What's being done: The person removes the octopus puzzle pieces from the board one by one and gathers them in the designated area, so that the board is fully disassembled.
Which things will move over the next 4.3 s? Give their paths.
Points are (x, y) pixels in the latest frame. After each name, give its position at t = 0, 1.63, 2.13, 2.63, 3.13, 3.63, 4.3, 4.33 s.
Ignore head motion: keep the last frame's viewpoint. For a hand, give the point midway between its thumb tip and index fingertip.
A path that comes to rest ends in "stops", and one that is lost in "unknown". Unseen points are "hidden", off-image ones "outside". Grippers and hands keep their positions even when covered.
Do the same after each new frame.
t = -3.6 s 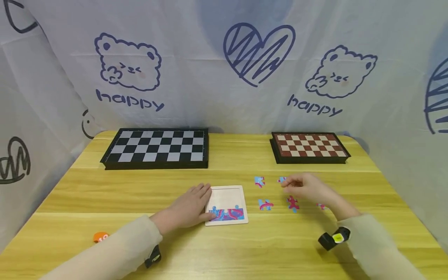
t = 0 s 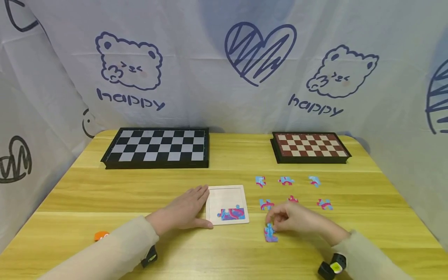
pink and blue edge puzzle piece: (227, 214) (227, 214) (227, 214) (227, 215) (228, 215) (230, 213) (267, 211) (270, 212)
right hand: (266, 222) (229, 209) (230, 209) (230, 209) (229, 206) (231, 204) (268, 204) (271, 205)

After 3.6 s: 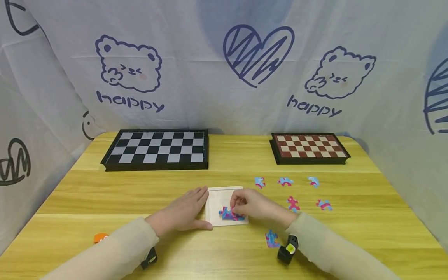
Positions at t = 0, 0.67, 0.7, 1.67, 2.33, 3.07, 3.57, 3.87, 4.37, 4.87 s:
pink and blue edge puzzle piece: (229, 214) (266, 212) (269, 213) (303, 238) stops
pink and purple corner puzzle piece: (241, 218) (241, 218) (241, 218) (241, 218) (241, 218) (241, 218) (239, 214) (238, 213) (239, 213) (246, 209)
right hand: (231, 205) (267, 205) (270, 206) (299, 228) (273, 209) (239, 207) (236, 207) (237, 205) (237, 204) (244, 198)

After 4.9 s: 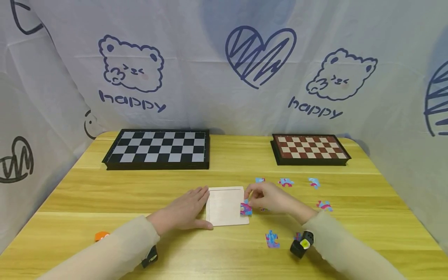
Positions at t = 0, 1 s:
pink and purple corner puzzle piece: (246, 209) (331, 231)
right hand: (245, 199) (322, 219)

